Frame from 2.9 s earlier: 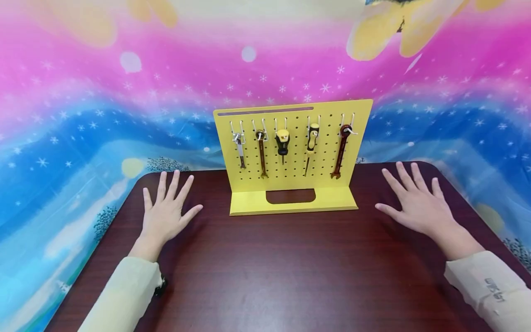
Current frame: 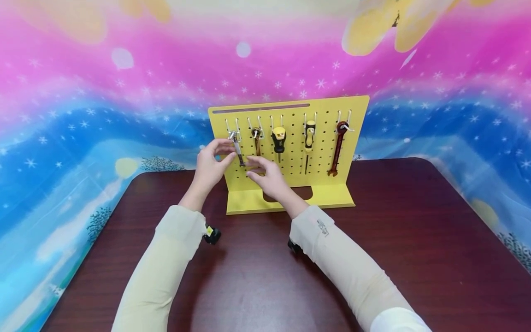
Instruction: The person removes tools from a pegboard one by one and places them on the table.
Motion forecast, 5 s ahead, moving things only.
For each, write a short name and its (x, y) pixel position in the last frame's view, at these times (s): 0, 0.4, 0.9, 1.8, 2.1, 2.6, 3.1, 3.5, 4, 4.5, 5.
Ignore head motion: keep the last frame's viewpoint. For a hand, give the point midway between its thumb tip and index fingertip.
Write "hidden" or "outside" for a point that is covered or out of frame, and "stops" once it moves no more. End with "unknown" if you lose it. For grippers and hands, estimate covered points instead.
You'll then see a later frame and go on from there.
small silver wrench: (238, 150) (238, 151) (239, 155) (236, 159) (235, 160) (234, 161) (235, 171) (236, 184) (238, 201) (241, 217) (243, 225)
left hand: (237, 148) (237, 147) (238, 146) (235, 150) (235, 152) (234, 153) (235, 165) (235, 177) (237, 194) (240, 209) (242, 218)
right hand: (248, 164) (246, 164) (243, 168) (240, 172) (239, 174) (238, 176) (240, 188) (239, 201) (242, 218) (245, 232) (247, 242)

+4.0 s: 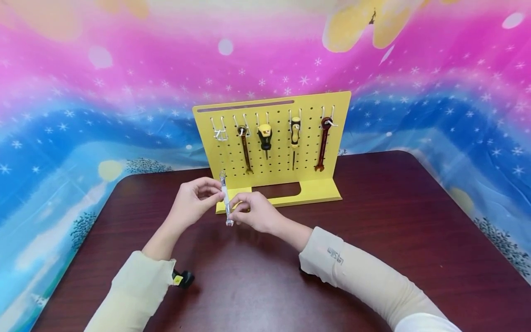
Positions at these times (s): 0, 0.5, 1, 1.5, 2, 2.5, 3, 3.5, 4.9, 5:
small silver wrench: (226, 199) (230, 215) (232, 223) (232, 226) (231, 231) (228, 237) stops
left hand: (225, 192) (229, 207) (231, 216) (231, 219) (230, 225) (229, 230) (225, 225) (222, 194) (245, 150) (246, 150)
right hand: (231, 216) (235, 230) (237, 239) (237, 242) (237, 243) (236, 241) (240, 232) (253, 201) (252, 168) (252, 168)

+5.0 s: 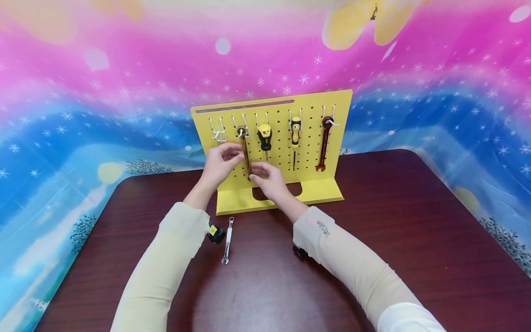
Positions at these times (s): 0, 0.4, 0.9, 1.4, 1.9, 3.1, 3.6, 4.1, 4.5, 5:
gold wrench: (246, 154) (246, 156) (246, 157) (246, 161) (245, 164) (246, 167) (247, 176) (249, 190) (251, 200) (253, 214)
left hand: (246, 151) (247, 153) (248, 154) (247, 157) (246, 159) (247, 161) (248, 167) (248, 179) (250, 189) (253, 204)
right hand: (252, 169) (252, 172) (252, 176) (252, 180) (250, 182) (251, 187) (254, 197) (255, 210) (258, 219) (260, 228)

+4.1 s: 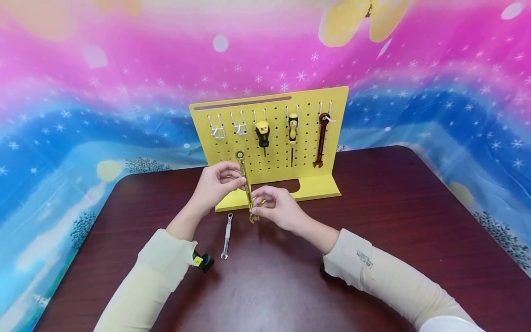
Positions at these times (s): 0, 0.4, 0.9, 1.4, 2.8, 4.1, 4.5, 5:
gold wrench: (247, 186) (250, 196) (252, 210) (252, 221) (251, 238) stops
left hand: (246, 175) (249, 185) (251, 200) (251, 211) (251, 226) (249, 227) (246, 219) (239, 190)
right hand: (253, 206) (256, 214) (258, 223) (259, 233) (256, 249) (259, 246) (268, 233) (281, 195)

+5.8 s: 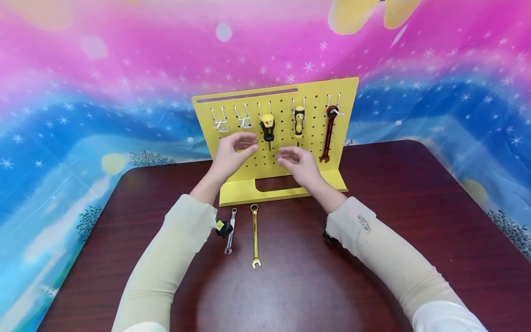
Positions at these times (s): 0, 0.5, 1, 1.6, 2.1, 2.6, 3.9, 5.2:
stubby black and yellow screwdriver: (268, 131) (268, 131) (268, 131) (269, 132) (271, 133) (271, 134) (273, 138) (275, 165)
left hand: (260, 142) (265, 134) (269, 131) (271, 129) (272, 130) (272, 131) (273, 135) (274, 158)
right hand: (280, 155) (272, 148) (271, 149) (272, 151) (275, 153) (275, 153) (277, 160) (284, 171)

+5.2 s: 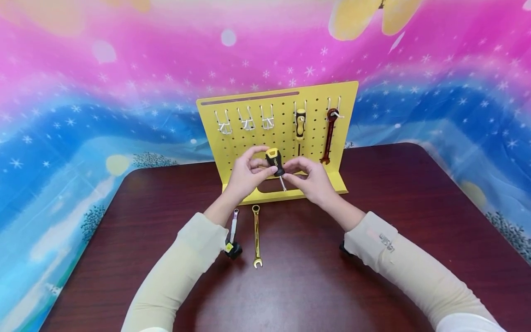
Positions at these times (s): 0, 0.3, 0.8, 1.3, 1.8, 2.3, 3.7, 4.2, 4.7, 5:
stubby black and yellow screwdriver: (276, 166) (279, 172) (281, 186) (281, 203) (282, 215) (280, 220) stops
left hand: (276, 159) (279, 166) (281, 179) (282, 195) (282, 209) (282, 215) (278, 214) (271, 196) (275, 166) (281, 148)
right hand: (286, 172) (288, 177) (290, 187) (289, 201) (289, 213) (288, 218) (290, 223) (302, 205) (313, 176) (312, 167)

